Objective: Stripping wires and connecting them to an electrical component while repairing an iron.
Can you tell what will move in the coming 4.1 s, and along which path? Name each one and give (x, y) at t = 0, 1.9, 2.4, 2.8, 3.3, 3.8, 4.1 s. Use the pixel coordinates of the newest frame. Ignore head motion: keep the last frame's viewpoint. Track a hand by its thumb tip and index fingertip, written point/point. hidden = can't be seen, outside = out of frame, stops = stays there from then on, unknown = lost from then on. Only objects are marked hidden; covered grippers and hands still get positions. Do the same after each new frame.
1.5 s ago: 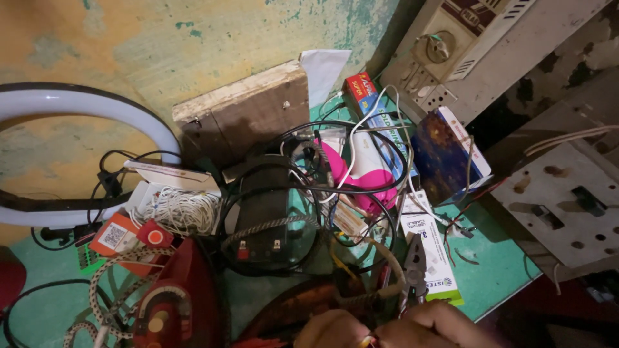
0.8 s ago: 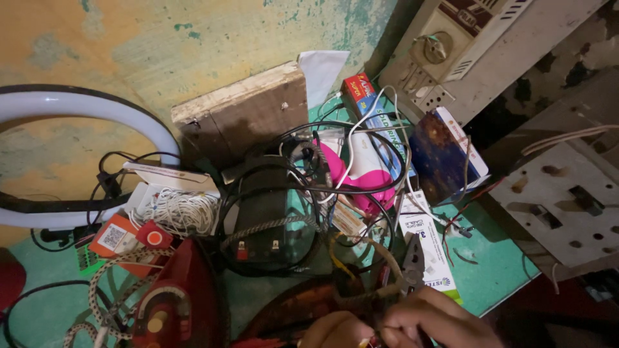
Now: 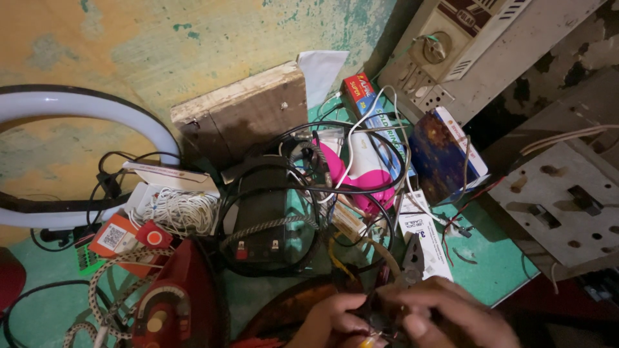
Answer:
red and black twisted wire with LED strip: (379, 324) (417, 311) (399, 312) (384, 319) (376, 319) (393, 321) (396, 320)
left hand: (365, 335)/(359, 305) (340, 299)/(363, 311) (377, 329)/(388, 307) (371, 339)/(372, 321) (362, 329)/(366, 318) (377, 336)/(375, 321) (382, 335)/(377, 324)

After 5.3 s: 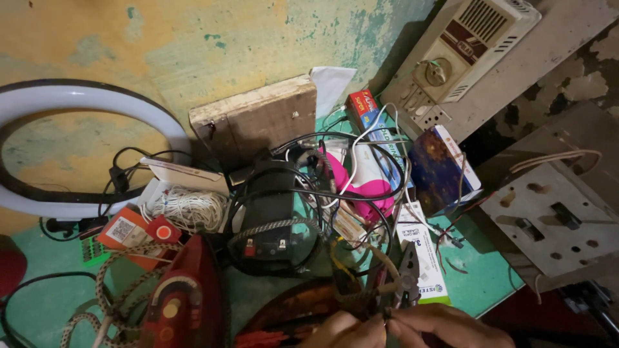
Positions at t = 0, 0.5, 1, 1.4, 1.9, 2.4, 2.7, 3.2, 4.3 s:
red and black twisted wire with LED strip: (386, 317) (385, 322) (384, 326) (366, 316) (318, 321) (279, 318) (279, 308) (272, 287) (270, 293)
right hand: (397, 325)/(399, 308) (464, 291)/(464, 282) (475, 269)/(475, 257) (388, 318)/(380, 305) (349, 310)/(337, 309) (298, 290)/(290, 281) (288, 290)/(284, 275) (274, 266)/(279, 264) (278, 267)/(279, 262)

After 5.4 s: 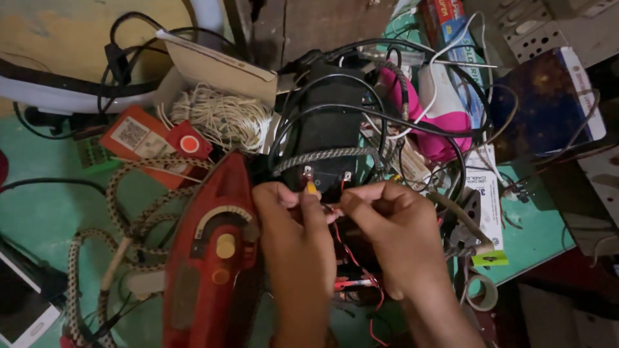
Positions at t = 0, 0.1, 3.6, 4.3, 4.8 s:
red and black twisted wire with LED strip: (360, 268) (361, 267) (498, 304) (512, 309) (524, 314)
left hand: (309, 195)/(294, 195) (309, 194)/(295, 194) (372, 290)/(383, 288) unknown

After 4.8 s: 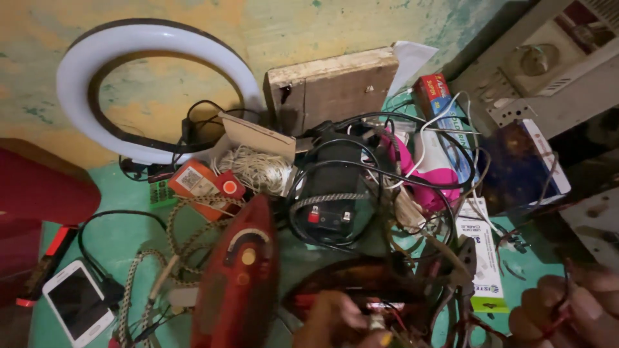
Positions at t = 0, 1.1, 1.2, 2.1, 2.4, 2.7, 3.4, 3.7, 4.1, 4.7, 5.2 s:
red and black twisted wire with LED strip: (484, 329) (351, 291) (340, 297) (346, 250) (355, 270) (355, 273) (344, 271) (346, 267) (344, 270) (344, 266) (346, 273)
left hand: (377, 329)/(349, 305) (296, 293)/(289, 277) (324, 255)/(318, 240) (322, 232)/(324, 224) (328, 235)/(334, 223) (334, 233)/(324, 219) (323, 223)/(318, 221) stops

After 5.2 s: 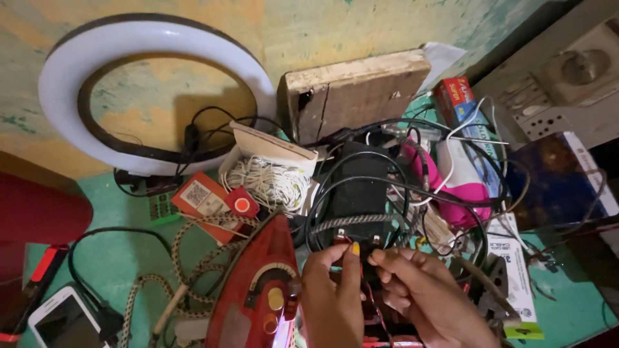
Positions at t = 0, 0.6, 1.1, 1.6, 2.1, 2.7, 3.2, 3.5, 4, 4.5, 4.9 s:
red and black twisted wire with LED strip: (377, 311) (377, 313) (374, 314) (372, 311) (371, 312) (371, 311) (363, 285) (345, 320) (356, 335) (415, 344) (480, 322)
left hand: (352, 251)/(346, 245) (353, 252)/(348, 246) (353, 251)/(350, 245) (352, 251)/(347, 245) (352, 251)/(348, 245) (353, 251)/(347, 244) (362, 288)/(360, 279) outside/(341, 347) outside outside (467, 331)/(461, 314)
right hand: (383, 258)/(376, 265) (384, 256)/(379, 263) (382, 258)/(377, 265) (383, 257)/(375, 263) (381, 257)/(375, 262) (383, 257)/(375, 262) (441, 309)/(425, 290) outside outside outside outside

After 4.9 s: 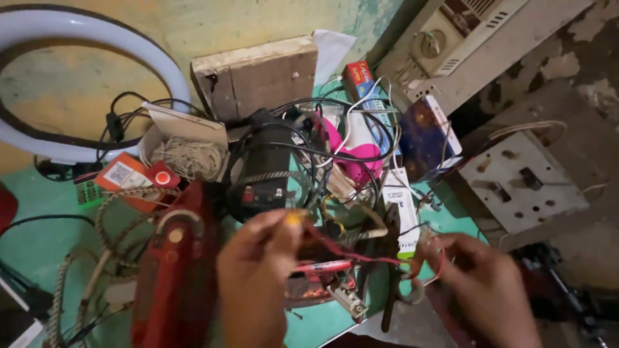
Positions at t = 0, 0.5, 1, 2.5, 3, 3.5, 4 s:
red and black twisted wire with LED strip: (382, 259) (388, 226) (398, 211) stops
left hand: (293, 224)/(297, 217) (327, 184)/(326, 179) (257, 182)/(249, 179) unknown
right hand: (425, 256)/(426, 253) (406, 223)/(403, 226) (476, 206)/(466, 205) (465, 245)/(474, 239) (448, 248)/(458, 240) outside/(328, 339) (282, 327)/(286, 311)

